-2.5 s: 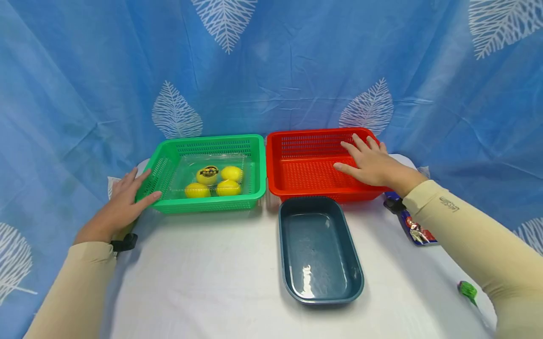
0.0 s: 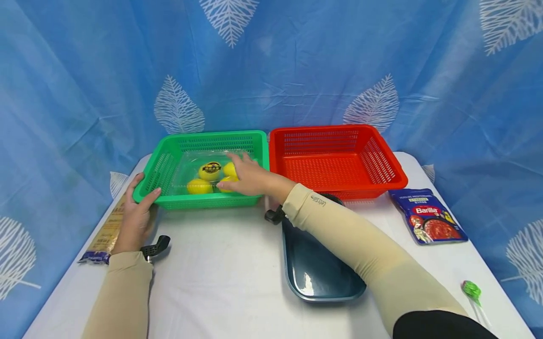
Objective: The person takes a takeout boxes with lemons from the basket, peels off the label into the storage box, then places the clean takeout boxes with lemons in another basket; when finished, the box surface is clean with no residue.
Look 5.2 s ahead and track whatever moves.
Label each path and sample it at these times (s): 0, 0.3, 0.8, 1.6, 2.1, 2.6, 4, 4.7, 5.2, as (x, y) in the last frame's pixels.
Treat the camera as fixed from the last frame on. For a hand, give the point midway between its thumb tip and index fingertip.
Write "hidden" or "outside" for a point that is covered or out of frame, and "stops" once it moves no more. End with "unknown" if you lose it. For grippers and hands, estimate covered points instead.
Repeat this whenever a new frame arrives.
clear plastic takeout box with lemons: (212, 172) (212, 172) (210, 172) (210, 172) (208, 172) (206, 172) (205, 169) (207, 160) (202, 158)
black and gold label sticker: (212, 168) (212, 168) (211, 168) (211, 168) (209, 167) (206, 168) (205, 163) (210, 151) (204, 149)
right hand: (223, 168) (225, 164) (233, 159) (234, 160) (231, 163) (230, 164) (231, 159) (237, 151) (235, 148)

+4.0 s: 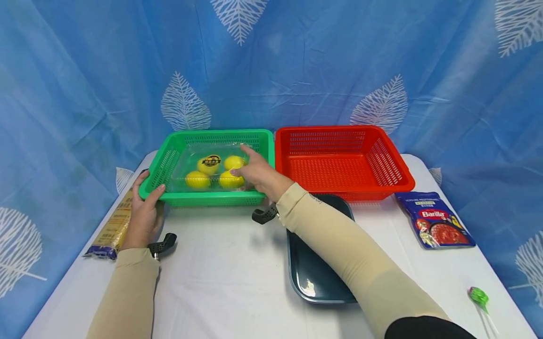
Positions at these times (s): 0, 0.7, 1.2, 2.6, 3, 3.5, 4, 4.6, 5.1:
clear plastic takeout box with lemons: (210, 167) (213, 157) (208, 155) (200, 176) (202, 186) (203, 203) (203, 216) (206, 239) (216, 245)
black and gold label sticker: (210, 161) (216, 149) (210, 147) (201, 166) (204, 177) (202, 194) (202, 205) (204, 227) (213, 234)
right hand: (236, 157) (243, 149) (241, 146) (238, 164) (241, 172) (241, 185) (241, 196) (243, 214) (250, 222)

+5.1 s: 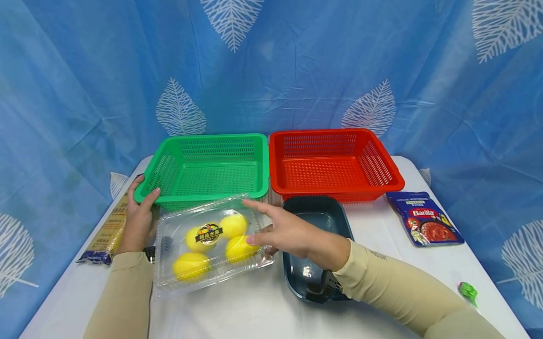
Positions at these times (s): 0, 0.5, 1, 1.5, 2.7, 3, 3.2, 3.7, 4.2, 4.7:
black and gold label sticker: (209, 234) (213, 243) (219, 238) (219, 235) (219, 235) stops
left hand: (151, 182) (151, 182) (151, 182) (151, 181) (129, 188) (135, 204) (157, 218) (181, 223) (191, 227) (191, 227)
right hand: (245, 222) (250, 231) stops

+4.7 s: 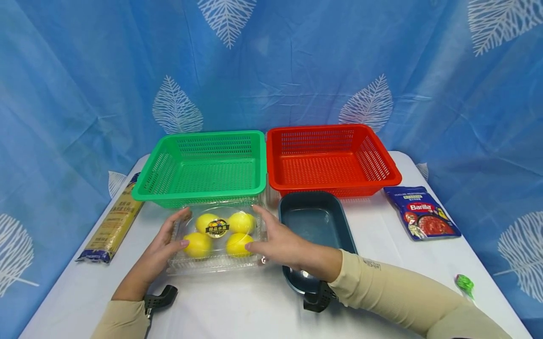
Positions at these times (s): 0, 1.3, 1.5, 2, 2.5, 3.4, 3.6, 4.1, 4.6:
right hand: (249, 226) (254, 206) (251, 206) (244, 208) (229, 219) (217, 222) stops

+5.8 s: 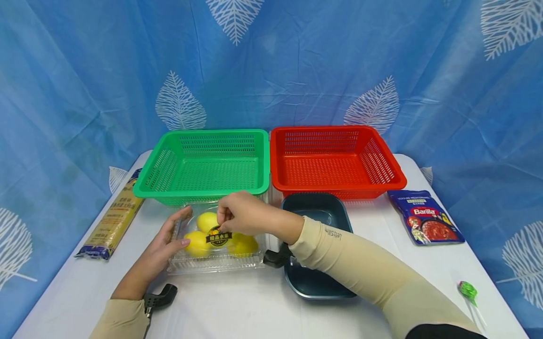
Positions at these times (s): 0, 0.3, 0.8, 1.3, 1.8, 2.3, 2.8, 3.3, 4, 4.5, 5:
black and gold label sticker: (218, 236) (220, 240) (260, 223) (295, 225) (313, 240) (316, 244) stops
right hand: (221, 228) (229, 231) (270, 216) (304, 219) (318, 232) (320, 237) (320, 236) (319, 233) (310, 218) (316, 189) (388, 145)

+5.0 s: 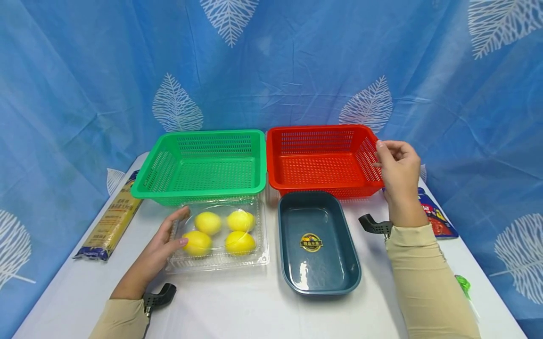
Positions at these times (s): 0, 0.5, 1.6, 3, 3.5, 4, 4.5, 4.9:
clear plastic takeout box with lemons: (217, 233) (217, 233) (221, 235) (223, 231) (236, 198) (250, 168) (281, 149) (302, 146)
right hand: (381, 142) (396, 153) (386, 157) (381, 161) stops

